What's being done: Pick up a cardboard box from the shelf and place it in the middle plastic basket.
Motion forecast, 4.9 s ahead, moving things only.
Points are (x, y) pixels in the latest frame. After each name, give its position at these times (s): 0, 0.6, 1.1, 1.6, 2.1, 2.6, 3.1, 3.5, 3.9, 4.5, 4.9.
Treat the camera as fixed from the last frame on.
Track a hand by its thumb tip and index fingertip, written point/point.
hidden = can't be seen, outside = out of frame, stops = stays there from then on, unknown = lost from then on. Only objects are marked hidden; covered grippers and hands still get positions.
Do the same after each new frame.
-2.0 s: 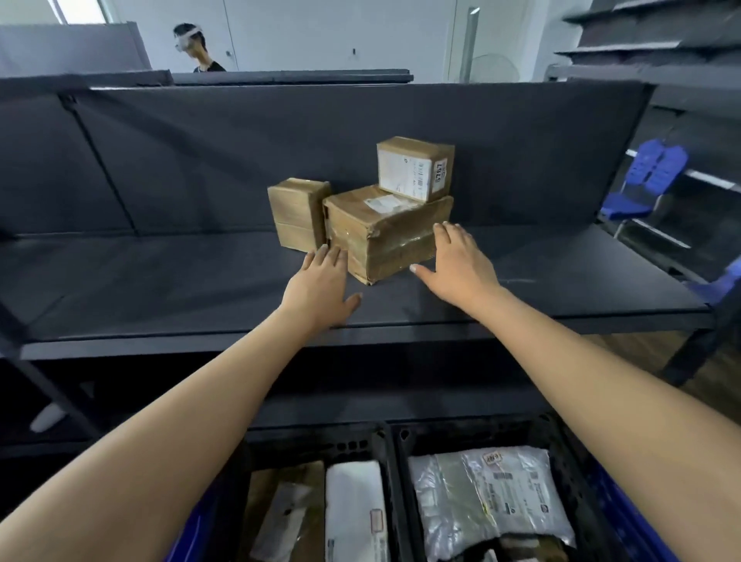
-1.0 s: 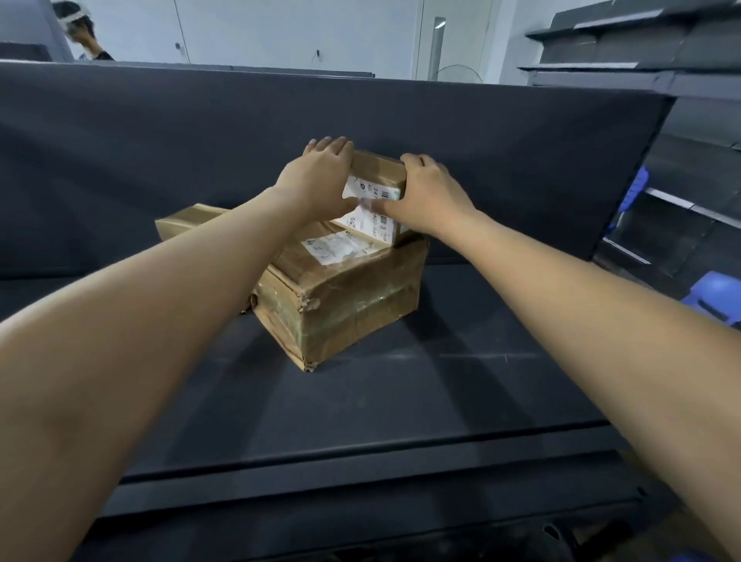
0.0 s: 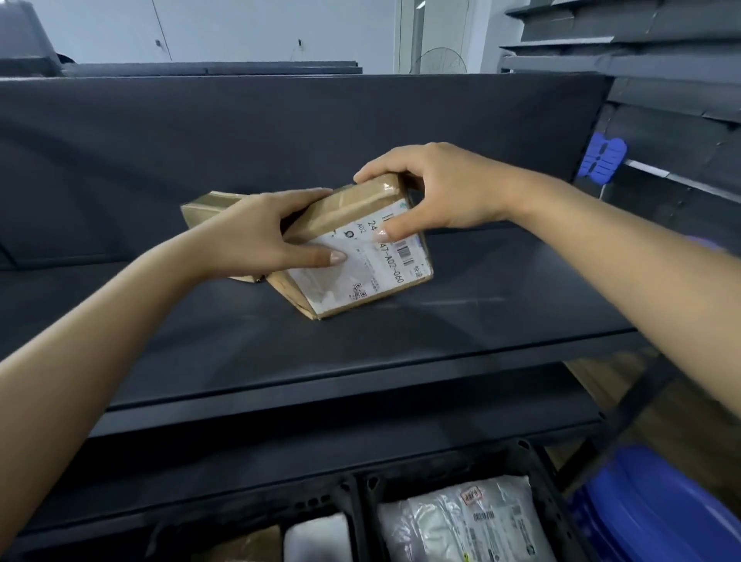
small flat cardboard box with white barcode label: (359, 247) outside outside outside outside outside outside outside outside outside outside
left hand: (347, 256)/(341, 188) outside/(326, 538) outside outside outside outside outside outside outside outside outside
right hand: (374, 234)/(354, 186) (353, 558)/(389, 417) outside outside/(432, 551) outside outside outside outside outside outside outside

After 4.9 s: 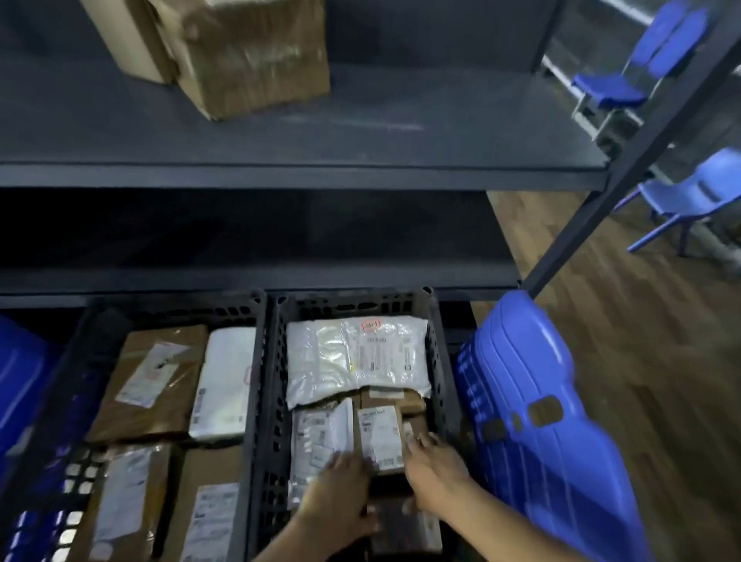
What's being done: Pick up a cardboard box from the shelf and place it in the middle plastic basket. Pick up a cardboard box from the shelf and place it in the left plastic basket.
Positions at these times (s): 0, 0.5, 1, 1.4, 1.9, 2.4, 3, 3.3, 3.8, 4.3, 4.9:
large cardboard box marked 69: (245, 52) (245, 52) (245, 52) (245, 52) (247, 45) (225, 60) (180, 106) (185, 109) (132, 78) (104, 186) (49, 288)
left hand: (372, 497)/(369, 450) (239, 273)/(204, 204) (135, 143)/(105, 61) (154, 61)/(136, 2) (189, 48)/outside (174, 61)/(177, 5) (147, 67)/(166, 103) (142, 80)/(162, 114) (63, 88)/(108, 115) (57, 207)/(110, 220) outside/(43, 292)
right hand: (410, 494)/(408, 441) (291, 290)/(304, 219) (192, 135)/(223, 67) (190, 58)/outside (188, 23)/(200, 27) (204, 48)/(206, 22) (201, 116)/(194, 88) (203, 67)/(284, 70) (199, 118)/(191, 111) (151, 210)/(173, 218) (148, 301)/(140, 303)

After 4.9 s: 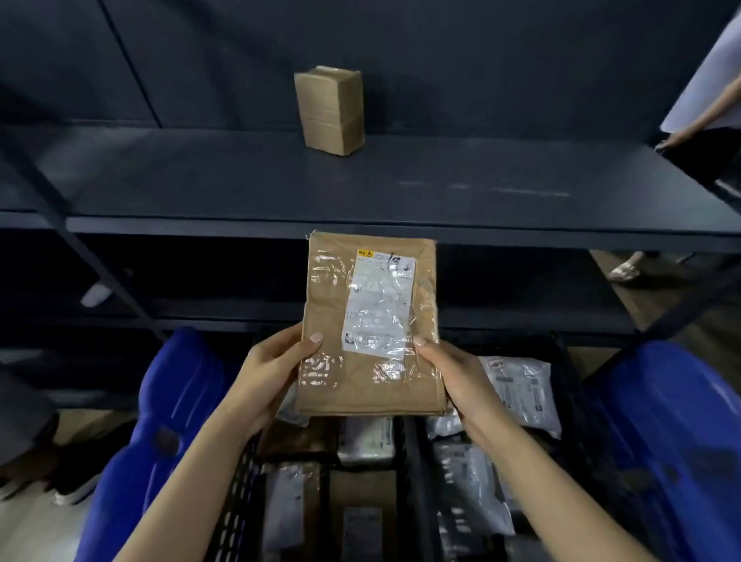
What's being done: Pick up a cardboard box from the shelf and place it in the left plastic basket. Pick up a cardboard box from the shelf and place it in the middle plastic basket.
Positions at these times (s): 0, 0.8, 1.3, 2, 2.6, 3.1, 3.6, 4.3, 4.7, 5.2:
large cardboard box marked 69: (372, 324) (299, 504) (292, 523) (292, 528) (306, 497) stops
small taped cardboard box with blue-striped label: (330, 110) (330, 110) (330, 110) (330, 110) (330, 110) (330, 110) (334, 110) (332, 118) (335, 108) (360, 191)
left hand: (321, 337)/(326, 324) (256, 514)/(265, 508) (249, 542)/(252, 541) (251, 538)/(239, 512) (307, 296)/(282, 254) (307, 178)/(283, 142) (317, 112)/(302, 87) (308, 97)/(304, 84) (309, 99)/(305, 74) (315, 142)/(347, 196)
right hand: (415, 337)/(410, 338) (334, 516)/(334, 511) (320, 540)/(326, 521) (312, 555)/(323, 539) (339, 300)/(362, 251) (347, 172)/(371, 131) (338, 118)/(365, 95) (334, 105)/(364, 69) (340, 117)/(366, 44) (388, 211)/(401, 129)

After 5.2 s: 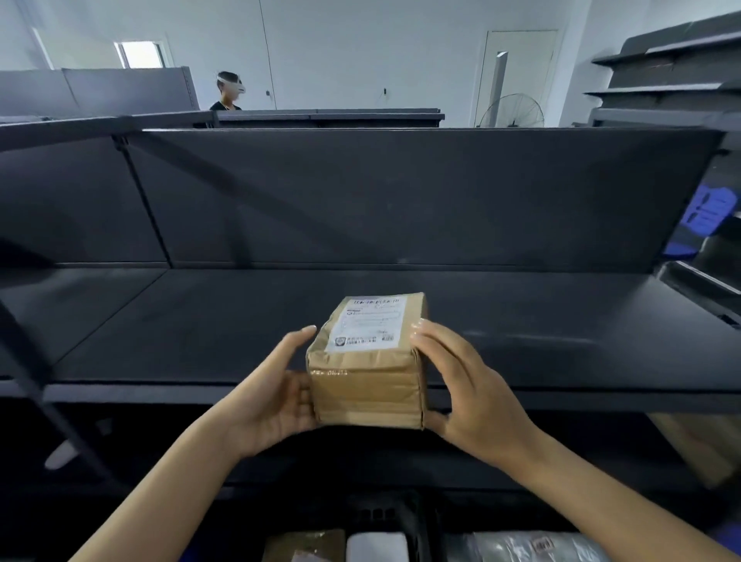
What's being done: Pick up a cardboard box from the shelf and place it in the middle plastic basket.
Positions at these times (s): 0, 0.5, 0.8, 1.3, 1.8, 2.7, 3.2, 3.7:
small taped cardboard box with blue-striped label: (368, 359) (394, 400) (428, 457) (403, 494) (464, 533) outside outside outside
left hand: (320, 331)/(355, 378) (356, 440)/(379, 444) (399, 523)/(395, 459) outside/(376, 493) outside/(411, 517) outside outside outside
right hand: (402, 400)/(415, 322) (497, 549)/(484, 389) (469, 522)/(440, 467) outside/(461, 468) outside/(511, 522) outside outside outside

